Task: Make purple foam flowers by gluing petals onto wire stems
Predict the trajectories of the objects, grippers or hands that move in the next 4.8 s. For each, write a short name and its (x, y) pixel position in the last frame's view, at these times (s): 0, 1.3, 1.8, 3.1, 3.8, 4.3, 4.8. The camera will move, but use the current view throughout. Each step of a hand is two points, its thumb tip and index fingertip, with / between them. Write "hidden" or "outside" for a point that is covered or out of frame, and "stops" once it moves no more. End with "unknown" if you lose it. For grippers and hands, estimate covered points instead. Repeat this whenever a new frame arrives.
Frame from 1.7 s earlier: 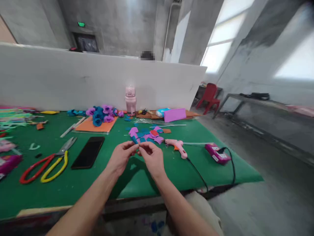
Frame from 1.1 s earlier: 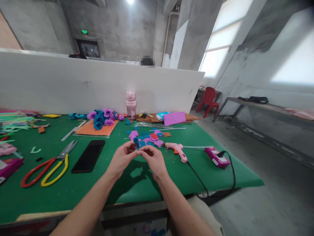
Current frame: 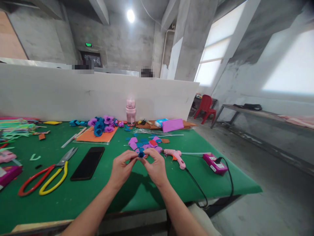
wire stem with blue foam bud: (140, 155) (127, 150) (122, 150) (120, 147) (123, 148) stops
left hand: (139, 157)/(143, 156) (129, 150)/(129, 152) (124, 151)/(125, 151) (122, 148)/(122, 150) (126, 150)/(125, 152) stops
right hand: (141, 156)/(140, 155) (145, 155)/(145, 150) (121, 163)/(121, 167) (152, 130)/(151, 131) (152, 140)/(153, 137) (152, 142)/(152, 142) (135, 160)/(137, 155)

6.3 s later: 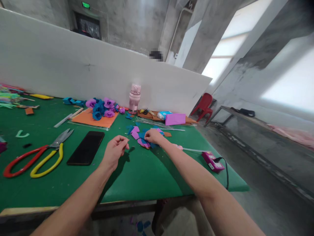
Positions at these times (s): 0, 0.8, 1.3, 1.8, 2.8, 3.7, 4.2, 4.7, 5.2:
purple foam petal: hidden hidden hidden hidden (139, 159) (141, 152) stops
wire stem with blue foam bud: (127, 137) (126, 137) (125, 137) (125, 137) (121, 136) (129, 137) (128, 139) (128, 139) (132, 141)
left hand: (130, 140)/(127, 143) (130, 139)/(126, 141) (128, 138)/(126, 141) (129, 138)/(126, 142) (125, 137)/(122, 139) (132, 140)/(128, 141) (132, 140)/(128, 143) (133, 141)/(130, 143) (138, 144)/(134, 147)
right hand: (146, 139)/(145, 140) (140, 135)/(140, 135) (142, 132)/(141, 133) unknown

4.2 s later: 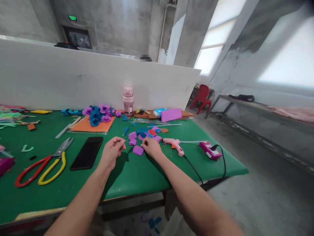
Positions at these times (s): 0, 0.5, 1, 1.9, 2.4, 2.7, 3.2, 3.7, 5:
purple foam petal: (138, 150) (139, 149) (137, 148) (137, 150) (137, 199) (138, 228) (140, 217) (140, 145) (142, 152)
wire stem with blue foam bud: (123, 139) (123, 140) (127, 141) (126, 145) (124, 147) stops
left hand: (127, 140)/(124, 143) (128, 141)/(126, 143) (132, 142)/(130, 146) (126, 144)/(125, 146) (122, 193)/(129, 191) (130, 218)/(131, 220) (133, 207)/(131, 213) (138, 141)/(135, 145) (140, 149)/(139, 151)
right hand: (141, 145)/(143, 146) (140, 142)/(140, 140) (136, 144)/(136, 138) (138, 149)/(139, 147) (140, 192)/(144, 190) (141, 222)/(146, 219) (146, 207)/(150, 209) (142, 143)/(145, 146) (143, 148)/(147, 150)

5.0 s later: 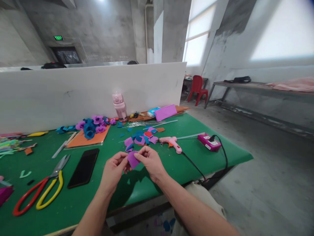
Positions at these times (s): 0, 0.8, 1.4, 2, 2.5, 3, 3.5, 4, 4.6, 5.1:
scissors with red and yellow handles: (47, 182) (47, 182) (47, 182) (49, 183) (77, 184) (108, 185) (125, 182) (126, 180) (126, 180) (121, 182)
purple foam petal: (133, 159) (132, 159) (135, 156) (139, 157) (141, 155) (139, 156) stops
left hand: (131, 156)/(132, 158) (131, 158)/(130, 160) (137, 160)/(136, 167) (64, 173)/(56, 180) unknown
right hand: (134, 154)/(139, 156) (133, 155)/(134, 152) (136, 154)/(135, 153) (138, 152)/(137, 152) (140, 150)/(139, 150) (139, 151)/(139, 150) (138, 153)/(138, 151) stops

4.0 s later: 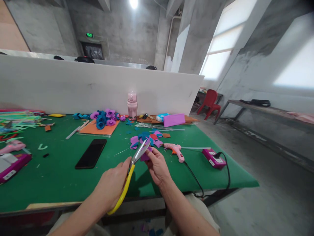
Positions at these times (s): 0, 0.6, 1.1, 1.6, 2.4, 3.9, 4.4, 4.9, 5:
scissors with red and yellow handles: (128, 173) (129, 173) (124, 173) (123, 157) (125, 165) hidden hidden (107, 174) (109, 168)
purple foam petal: (146, 154) (146, 154) (145, 155) (137, 162) (146, 156) (143, 167) (142, 168) (143, 162) (144, 159)
left hand: (129, 173)/(133, 159) (130, 174)/(134, 163) (129, 173)/(130, 173) (135, 161)/(132, 150) (131, 166)/(132, 153) unknown
right hand: (145, 150)/(145, 149) (146, 150)/(145, 149) (145, 151)/(144, 150) (136, 158)/(135, 160) (143, 153)/(143, 151) (136, 171)/(133, 168) (135, 172)/(131, 170) (139, 158)/(138, 157) (144, 152)/(143, 153)

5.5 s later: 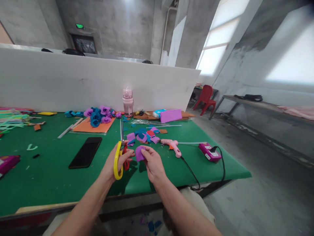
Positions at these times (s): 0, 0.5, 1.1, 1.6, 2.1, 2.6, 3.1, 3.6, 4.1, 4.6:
scissors with red and yellow handles: (121, 155) (125, 153) (121, 155) (94, 145) (83, 161) (134, 158) (127, 155) (116, 164) (119, 171) (121, 171)
purple foam petal: (140, 153) (138, 157) (139, 155) (143, 154) (141, 152) (146, 150) (137, 161) (145, 151) (145, 155) (144, 155)
left hand: (134, 150)/(129, 141) (136, 157)/(133, 145) (132, 154)/(129, 144) (99, 151)/(94, 139) (96, 160)/(91, 150) (147, 156)/(138, 145) (138, 161)/(136, 148) (124, 165)/(126, 160) (118, 175)/(126, 167) (121, 174)/(127, 167)
right hand: (141, 149)/(141, 147) (137, 153)/(137, 148) (140, 150)/(141, 146) (145, 149)/(146, 145) (143, 148)/(145, 143) (147, 146)/(151, 141) (137, 160)/(136, 153) (146, 147)/(147, 147) (144, 150)/(146, 150) (144, 150)/(146, 151)

